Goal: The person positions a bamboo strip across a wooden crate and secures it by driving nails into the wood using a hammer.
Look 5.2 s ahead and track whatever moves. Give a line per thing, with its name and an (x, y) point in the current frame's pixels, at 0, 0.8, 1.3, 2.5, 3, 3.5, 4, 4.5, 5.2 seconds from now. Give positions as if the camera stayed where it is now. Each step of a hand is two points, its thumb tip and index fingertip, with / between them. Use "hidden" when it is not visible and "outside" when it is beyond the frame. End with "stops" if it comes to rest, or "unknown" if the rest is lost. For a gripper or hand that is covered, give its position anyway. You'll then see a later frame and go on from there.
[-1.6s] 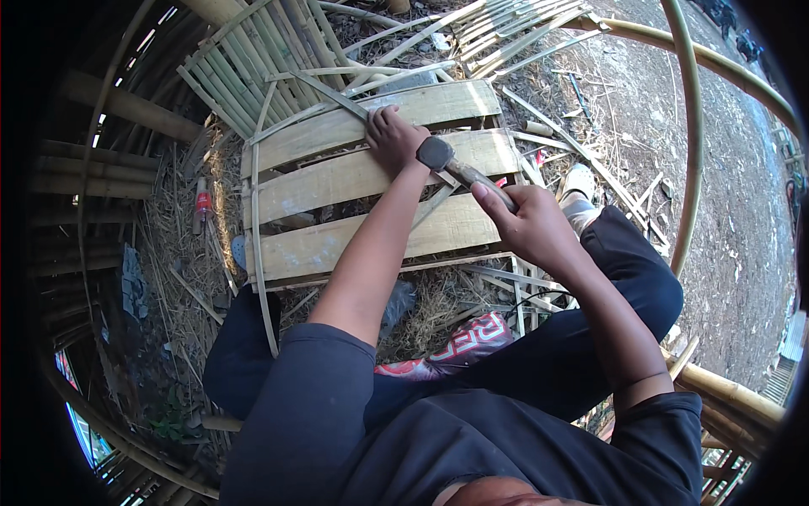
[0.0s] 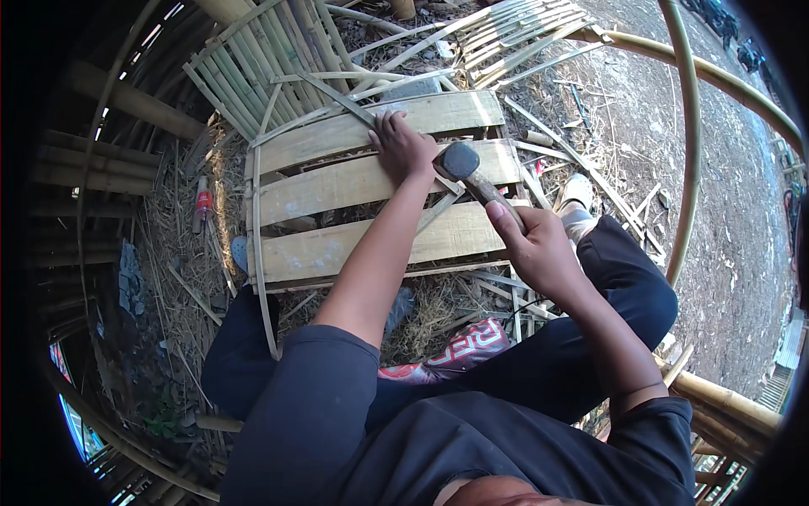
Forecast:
short sledge hammer with wooden handle: (482, 187) (478, 192) (518, 180) (473, 185) (484, 190) (477, 191) (485, 186) (496, 184) (516, 162)
right hand: (488, 209)/(516, 250) (488, 211)/(517, 254) (525, 193)/(527, 242) (476, 212)/(503, 244) (489, 210)/(514, 240) (487, 208)/(518, 236) (487, 212)/(511, 244) (493, 206)/(517, 245) (518, 185)/(529, 235)

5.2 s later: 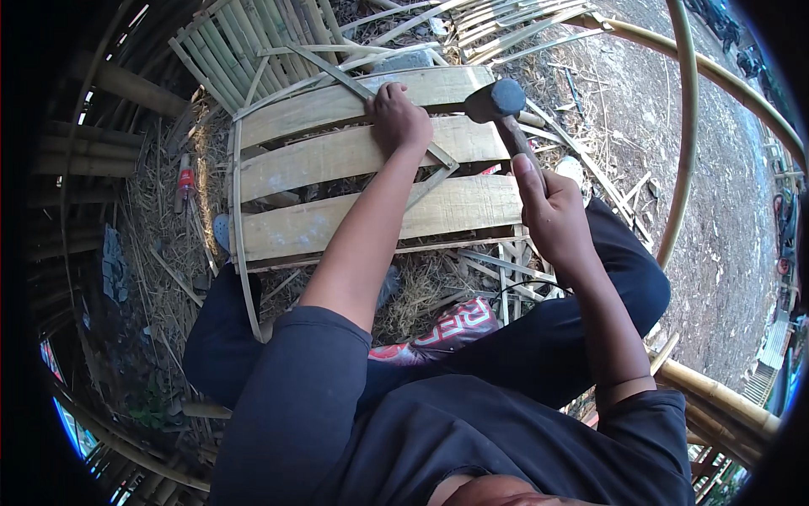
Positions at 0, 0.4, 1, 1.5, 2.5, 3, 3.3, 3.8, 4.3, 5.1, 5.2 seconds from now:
short sledge hammer with wooden handle: (513, 137) (462, 184) (496, 148) (487, 154) (456, 175) (503, 138) (497, 142) stops
left hand: (405, 106)/(403, 89) (405, 105)/(402, 87) (417, 102)/(407, 84) (425, 103)/(416, 76) (421, 93)/(416, 77) stops
right hand: (514, 160)/(523, 212) (464, 208)/(496, 236) (501, 164)/(515, 216) (495, 171)/(511, 219) (467, 194)/(496, 221) (506, 159)/(519, 168) (483, 167)/(506, 155) (443, 165)/(453, 166) (443, 159)/(458, 165) (444, 159)/(452, 160) (444, 158)/(453, 160)

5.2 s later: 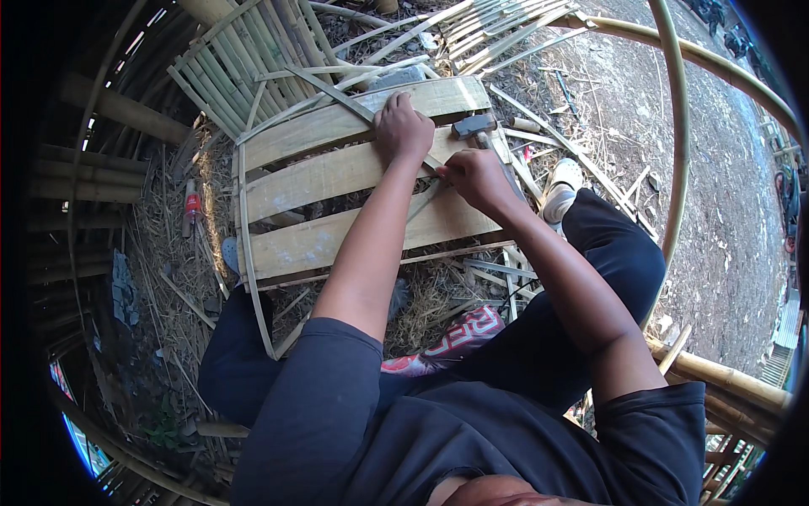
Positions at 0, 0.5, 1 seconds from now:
right hand: (439, 170)/(448, 171) (443, 189)/(454, 182) (444, 178)/(457, 174)

